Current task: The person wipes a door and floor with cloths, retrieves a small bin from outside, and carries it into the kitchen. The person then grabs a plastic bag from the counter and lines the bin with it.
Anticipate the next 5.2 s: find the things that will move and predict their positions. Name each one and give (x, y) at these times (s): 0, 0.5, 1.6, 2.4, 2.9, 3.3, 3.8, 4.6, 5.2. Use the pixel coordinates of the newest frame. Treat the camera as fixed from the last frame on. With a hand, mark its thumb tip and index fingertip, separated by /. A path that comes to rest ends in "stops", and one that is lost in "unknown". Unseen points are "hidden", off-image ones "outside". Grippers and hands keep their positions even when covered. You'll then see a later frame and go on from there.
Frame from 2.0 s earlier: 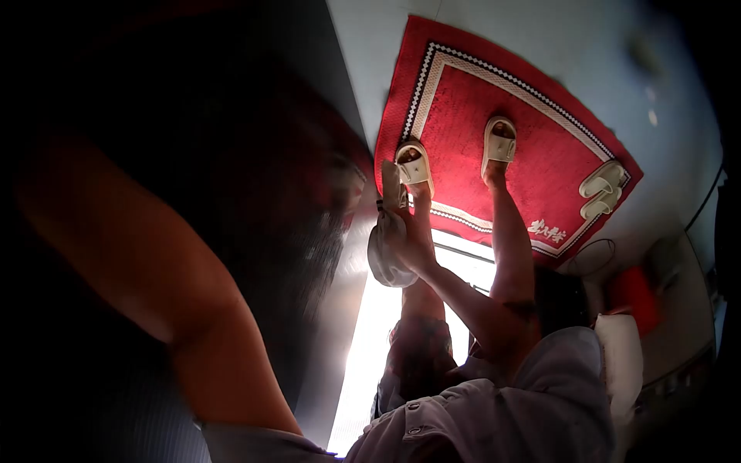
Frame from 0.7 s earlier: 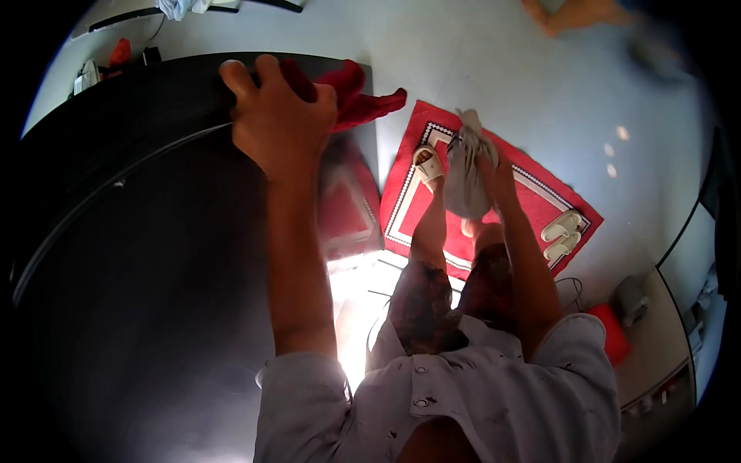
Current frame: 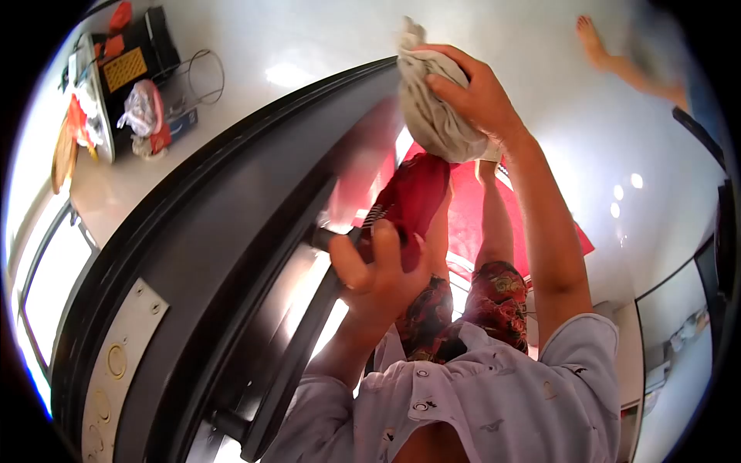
dark red cloth: (411, 203) (354, 246) (336, 309) (347, 361) (369, 358) (389, 351) (389, 344) (384, 340) (379, 341)
gray cloth with black stripes: (437, 102) (309, 164) (260, 381) outside outside (279, 404) (355, 323) (270, 372) (228, 328)
dark metal door: (220, 278) (196, 335) (218, 307) (265, 313) (265, 313) (265, 313) (265, 313) (289, 358) (294, 354)
left hand: (408, 234)/(385, 226) (371, 274)/(344, 257) (353, 300)/(341, 286) (338, 359)/(334, 351) (363, 360)/(361, 357) (383, 356)/(387, 355) (383, 353)/(388, 352) (378, 357)/(387, 350) (376, 358)/(382, 351)
right hand: (432, 80)/(416, 56) (292, 149)/(277, 144) (205, 379)/(202, 351) outside outside (281, 393)/(276, 402) (328, 323)/(320, 304) (248, 375)/(233, 368) (207, 337)/(183, 325)

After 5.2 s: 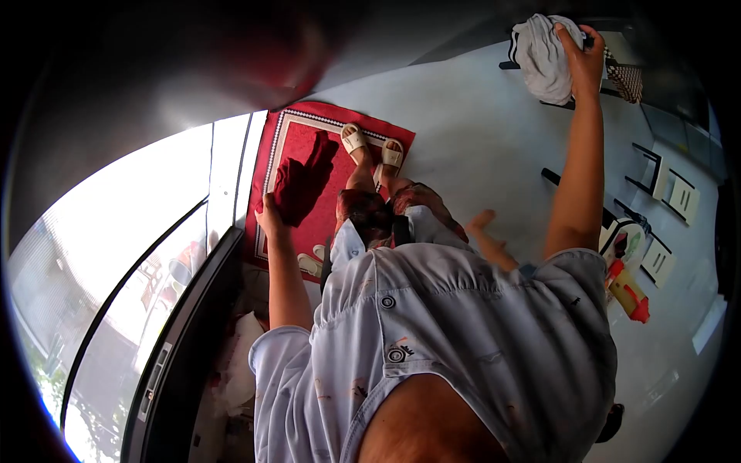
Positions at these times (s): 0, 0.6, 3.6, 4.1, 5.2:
dark red cloth: (301, 179) (301, 179) (320, 138) (340, 82) (371, 56)
gray cloth with black stripes: (544, 58) (538, 29) (381, 5) (427, 121) (453, 126)
dark metal door: (255, 52) (196, 57) (386, 59) stops
left hand: (268, 194)/(265, 194) (270, 191)/(271, 190) (296, 146)/(299, 146) (338, 108)/(321, 102) (366, 43)/(362, 32)
right hand: (556, 28)/(580, 28) outside outside (436, 104)/(437, 104) (467, 122)/(468, 122)

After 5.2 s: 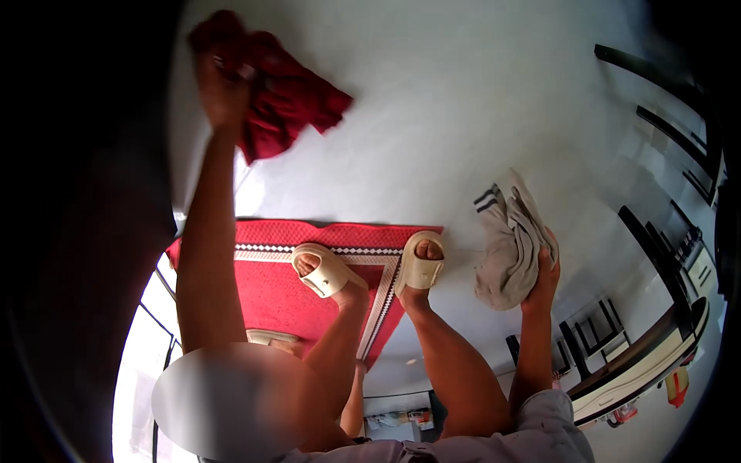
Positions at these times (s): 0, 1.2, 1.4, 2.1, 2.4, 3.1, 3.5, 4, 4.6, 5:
dark red cloth: (276, 90) (281, 182) (329, 187) (449, 244) (422, 223) (384, 207) (390, 232) (389, 233) outside hidden
gray cloth with black stripes: (509, 245) (377, 196) (416, 190) (477, 281) (477, 292) (497, 238) (433, 306) (466, 280) (415, 434) (460, 453)
left hand: (252, 61)/(227, 42) (297, 180)/(264, 165) (349, 193)/(330, 168) (457, 279)/(467, 271) (419, 220)/(422, 211) (381, 212)/(369, 194) (394, 234)/(381, 214) (389, 247)/(379, 206) unknown
right hand: (546, 245)/(540, 226) (365, 225)/(349, 211) (413, 214)/(411, 193) (464, 277)/(465, 280) (488, 294)/(495, 290) (479, 237)/(506, 236) (448, 301)/(453, 303) (456, 280)/(470, 285) (415, 444)/(410, 440) (461, 461)/(456, 451)

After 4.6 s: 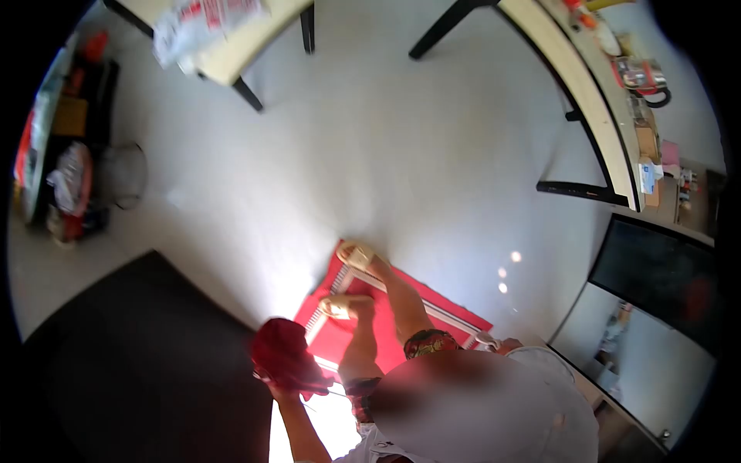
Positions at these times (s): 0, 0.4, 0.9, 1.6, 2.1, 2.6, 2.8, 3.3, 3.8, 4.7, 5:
dark red cloth: (286, 357) (267, 415) (290, 428) (509, 383) (573, 360) (598, 318) (622, 324) (637, 330) (635, 311) (636, 336) (639, 329)
gray cloth with black stripes: (486, 341) (499, 329) (470, 408) (469, 430) (504, 412) (522, 406) (522, 400) (560, 382) (598, 361) (632, 342) (642, 337)
left hand: (254, 368)/(272, 341) (235, 420)/(253, 394) (269, 418)/(289, 397) (525, 374)/(516, 366) (584, 350)/(575, 350) (609, 304)/(601, 309) (629, 315)/(623, 318) (643, 324)/(638, 325) (638, 306)/(635, 308) (635, 340)/(635, 337) (638, 334)/(639, 327)
right hand: (490, 349)/(494, 349) (504, 334)/(505, 329) (473, 410)/(473, 405) (476, 429)/(473, 426) (503, 417)/(501, 416) (523, 410)/(519, 411) (524, 401)/(517, 404) (563, 383)/(558, 385) (599, 364)/(594, 367) (633, 344)/(629, 343) (644, 339)/(640, 337)

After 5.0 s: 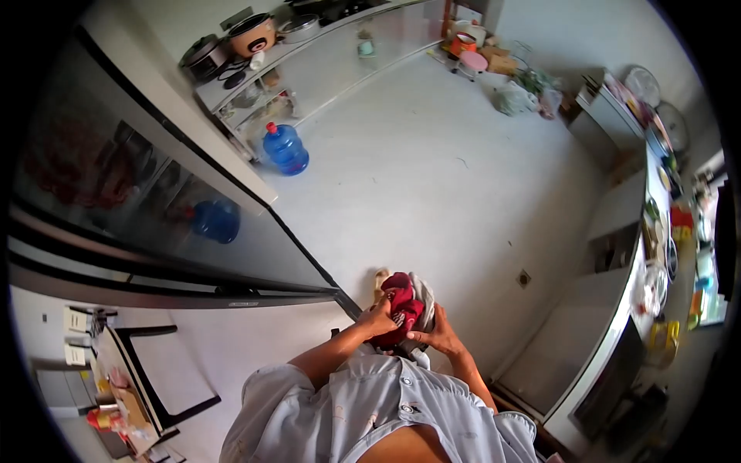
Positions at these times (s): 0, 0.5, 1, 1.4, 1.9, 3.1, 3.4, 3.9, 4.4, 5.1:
dark red cloth: (399, 306) hidden hidden hidden hidden (519, 283) (537, 286) (531, 293) (524, 301) (461, 376)
gray cloth with black stripes: (421, 303) (462, 288) (479, 264) (498, 250) (509, 250) (536, 289) (535, 296) (534, 308) (532, 320) (444, 378)
right hand: (407, 337)/(427, 297) (437, 324)/(461, 290) (464, 295)/(477, 270) (485, 281)/(496, 257) (495, 281)/(507, 258) (529, 292)/(535, 287) (536, 303)/(538, 298) (531, 307)/(537, 302) (524, 318)/(529, 321) (461, 390)/(458, 396)

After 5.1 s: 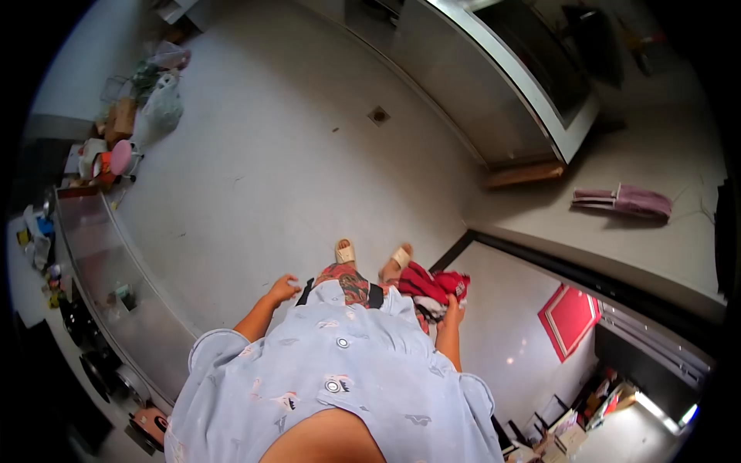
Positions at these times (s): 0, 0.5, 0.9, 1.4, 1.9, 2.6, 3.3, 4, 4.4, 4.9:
dark red cloth: (433, 284) (442, 303) (485, 317) (478, 349) (460, 360) (505, 361) (538, 370) (580, 357) (605, 347) (633, 318)
gray cloth with black stripes: (428, 308) (431, 327) (468, 338) (461, 353) (447, 364) (491, 370) (529, 372) (574, 364) (601, 354) (629, 331)
left hand: (300, 288)/(297, 279) (288, 244)/(288, 239) (395, 249)/(394, 243) (434, 202)/(433, 199) (482, 246)/(480, 242) (527, 288)/(526, 284) (564, 280)/(562, 278) (579, 283)/(577, 281) (600, 285)/(598, 282) (643, 299)/(645, 291)
right hand: (448, 294)/(456, 289) (452, 322)/(454, 318) (485, 336)/(484, 339) (477, 364)/(471, 364) (456, 376)/(452, 370) (502, 377)/(500, 373) (535, 383)/(530, 380) (579, 369)/(576, 368) (607, 355)/(604, 357) (633, 328)/(632, 327)

